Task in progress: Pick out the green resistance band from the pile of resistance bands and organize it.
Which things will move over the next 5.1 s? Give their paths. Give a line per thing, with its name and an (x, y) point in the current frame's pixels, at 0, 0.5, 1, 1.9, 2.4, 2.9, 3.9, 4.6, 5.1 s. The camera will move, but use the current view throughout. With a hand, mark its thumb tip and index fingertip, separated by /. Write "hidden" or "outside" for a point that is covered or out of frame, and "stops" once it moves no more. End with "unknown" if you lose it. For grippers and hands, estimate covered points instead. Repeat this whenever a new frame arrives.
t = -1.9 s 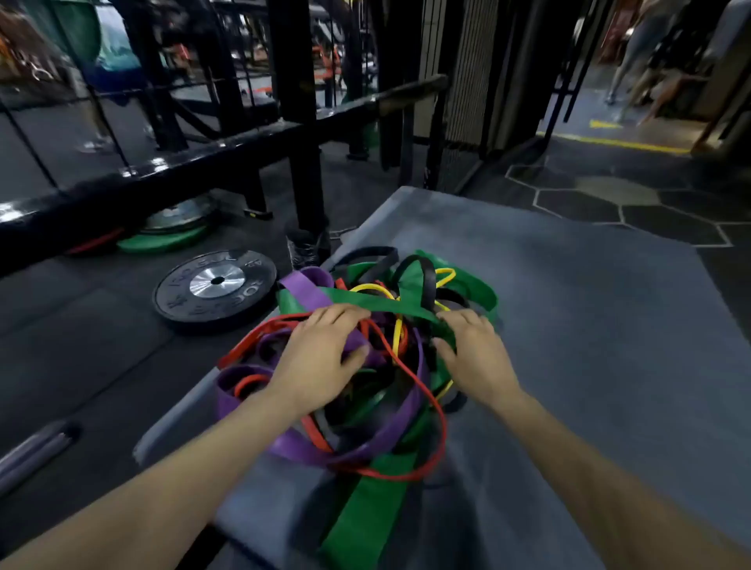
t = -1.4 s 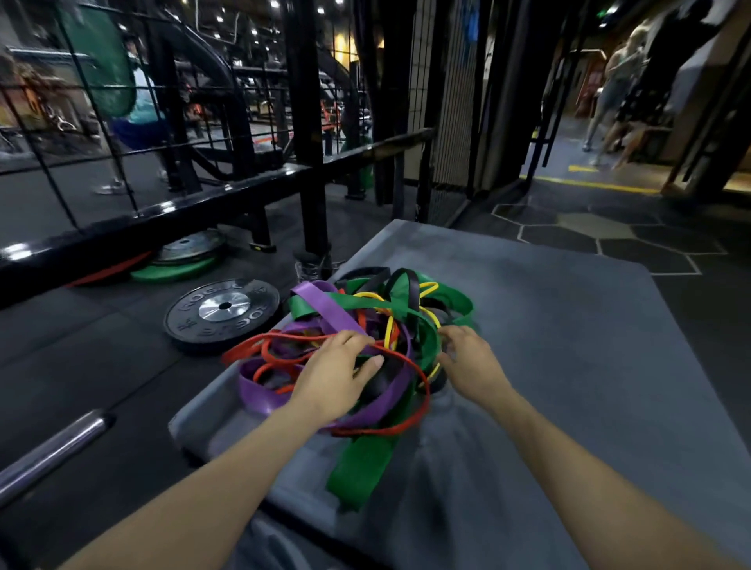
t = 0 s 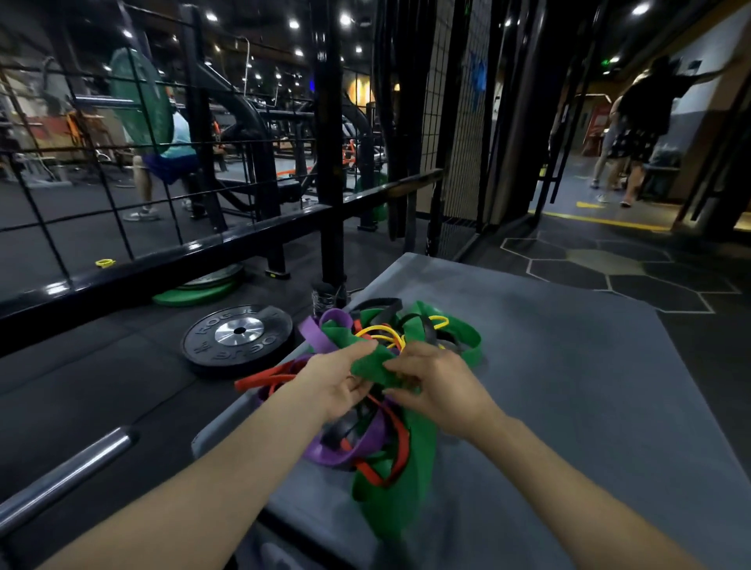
green resistance band: (399, 400) (364, 452) (372, 390) (325, 404) (314, 407) (314, 321) (475, 339) (457, 405) (431, 422)
bundle of purple, red, yellow and black bands: (340, 405) (340, 405) (328, 353) (367, 362) (370, 366) (370, 366) (370, 366) (370, 366) (355, 367)
left hand: (381, 346)/(375, 346) (322, 424)/(323, 407) (266, 324)/(266, 325) (278, 331)/(271, 328) (287, 309)/(287, 300) (327, 179)/(334, 172) (439, 342)/(435, 326) (438, 373)/(440, 355) (386, 348)/(388, 320)
right hand: (385, 391)/(383, 377) (355, 450)/(363, 416) (368, 295)/(377, 299) (427, 339)/(441, 321) (308, 408)/(301, 354) (320, 255)/(334, 220) (562, 257)/(554, 271) (485, 368)/(496, 362) (448, 376)/(441, 343)

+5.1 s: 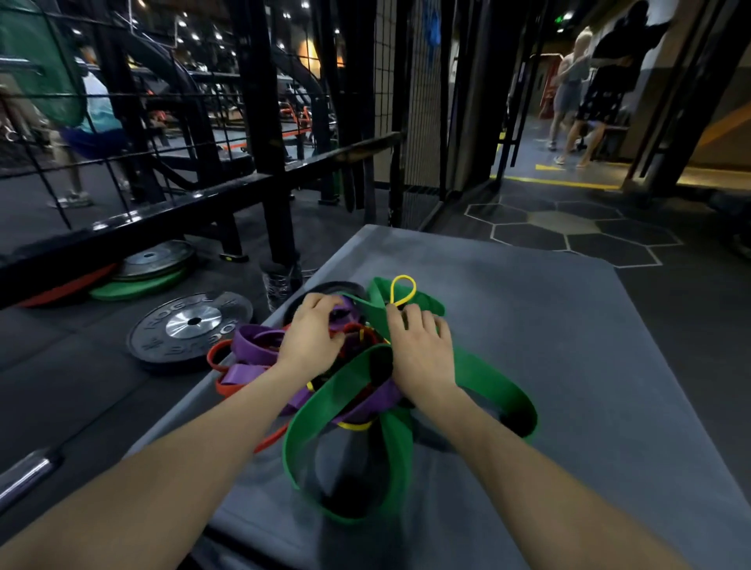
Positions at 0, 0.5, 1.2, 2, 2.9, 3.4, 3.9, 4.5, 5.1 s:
green resistance band: (393, 405) (397, 355) (454, 338) (432, 423) (507, 433) (492, 383) (500, 374) (501, 391) (494, 361)
bundle of purple, red, yellow and black bands: (299, 358) (311, 356) (323, 361) (320, 390) (327, 377) (309, 381) (308, 393) (316, 376) (338, 373)
left hand: (340, 331)/(340, 300) (364, 338)/(351, 315) (283, 321)/(291, 309) (375, 473)/(351, 462) (442, 431)/(437, 387) (378, 372)/(382, 340) (393, 383)/(390, 364) (415, 359)/(406, 350) (355, 308)/(353, 296)
right hand: (408, 356)/(400, 320) (405, 332)/(404, 295) (514, 296)/(507, 269) (432, 440)/(417, 424) (483, 410)/(476, 405) (470, 424)/(462, 402) (512, 391)/(536, 370) (467, 362)/(472, 365) (522, 325)/(517, 305)

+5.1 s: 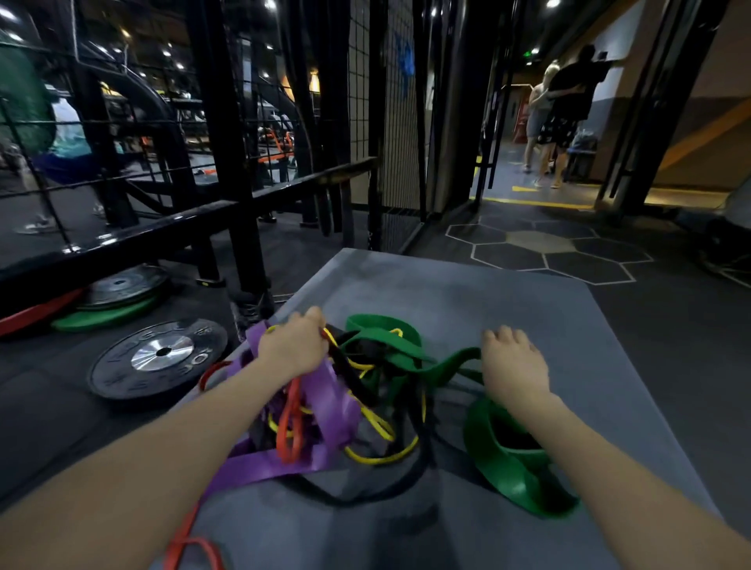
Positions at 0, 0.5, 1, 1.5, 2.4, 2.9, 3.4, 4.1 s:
green resistance band: (469, 394) (469, 404) (474, 379) (471, 354) (519, 380) (510, 385) (491, 393) (496, 394)
bundle of purple, red, yellow and black bands: (305, 411) (304, 407) (306, 407) (278, 408) (305, 420) (317, 430) (312, 427) (303, 418)
left hand: (322, 340)/(320, 328) (380, 355)/(358, 352) (353, 328)/(356, 331) (300, 274)/(296, 292) (392, 373)/(376, 345) (391, 334)/(395, 334) (325, 277)/(339, 299) (258, 257)/(263, 284)
right hand: (497, 354)/(491, 333) (409, 401)/(420, 344) (416, 344)/(418, 329) (470, 244)/(464, 251) (445, 355)/(437, 335) (394, 368)/(397, 340) (418, 275)/(429, 260) (427, 238)/(430, 244)

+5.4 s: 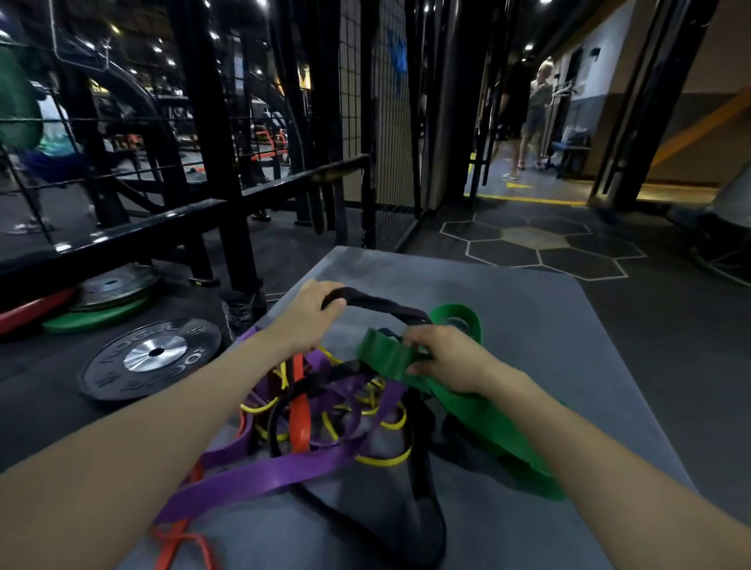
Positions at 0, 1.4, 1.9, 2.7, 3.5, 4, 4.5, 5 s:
green resistance band: (469, 400) (443, 371) (435, 381) (460, 364) (469, 399) stops
bundle of purple, red, yellow and black bands: (317, 429) (312, 419) (317, 422) (329, 420) (300, 431) (290, 433) (286, 431) (248, 346)
left hand: (343, 299)/(349, 289) (362, 278)/(367, 294) (360, 259)/(367, 269) (365, 230)/(374, 221) (299, 234)/(284, 251) (211, 432)/(172, 410) (250, 423)/(243, 428) (224, 289)/(234, 299)
right hand: (405, 369)/(406, 351) (409, 289)/(413, 301) (374, 321)/(406, 301) (496, 289)/(487, 274) (393, 283)/(406, 270) (355, 389)/(396, 375) (311, 422)/(333, 424) (271, 299)/(278, 305)

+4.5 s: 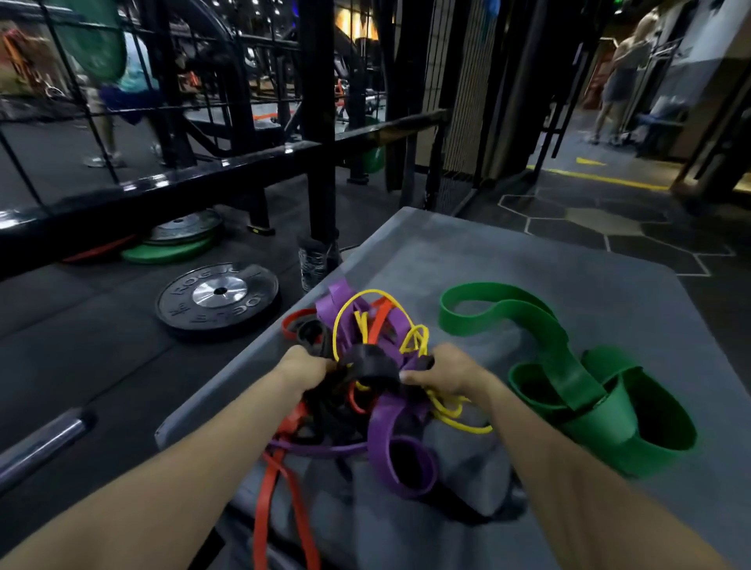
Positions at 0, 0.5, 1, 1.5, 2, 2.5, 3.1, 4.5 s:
green resistance band: (575, 382) (575, 382) (575, 382) (575, 382) (581, 375) (609, 386) (725, 488) (623, 489)
bundle of purple, red, yellow and black bands: (364, 382) (336, 286) (339, 343) (369, 398) (430, 426) stops
left hand: (337, 369)/(330, 372) (330, 235)/(341, 246) (327, 324)/(311, 291) (418, 355)/(409, 335) (545, 416)/(533, 369) (532, 363)/(541, 348) (537, 364)/(574, 379) (607, 431)/(606, 433)
right hand: (398, 377)/(420, 383) (378, 250)/(383, 257) (363, 351)/(386, 339) (465, 371)/(485, 355) (605, 409)/(635, 404) (685, 425)/(689, 408) outside (748, 513)/(721, 474)

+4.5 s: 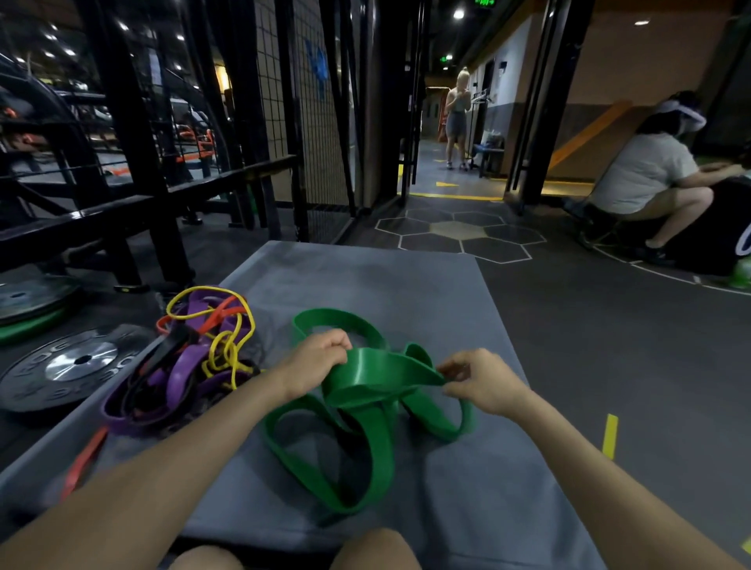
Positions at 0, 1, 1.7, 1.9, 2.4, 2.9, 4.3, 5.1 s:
green resistance band: (370, 394) (393, 388) (372, 372) (376, 363) (403, 353) (404, 349) (379, 368) (383, 298)
left hand: (348, 358)/(348, 359) (365, 400)/(364, 401) (312, 296)/(312, 234) (334, 259)/(325, 194) (366, 203)/(374, 212) (420, 287)/(396, 256) (329, 324)/(326, 326) (423, 51)/(426, 98)
right hand: (445, 387)/(438, 372) (449, 363)/(490, 377) (486, 375)/(468, 349) (398, 370)/(391, 332) (433, 259)/(432, 243) (425, 222)/(417, 211) (420, 427)/(402, 424) (459, 43)/(422, 26)

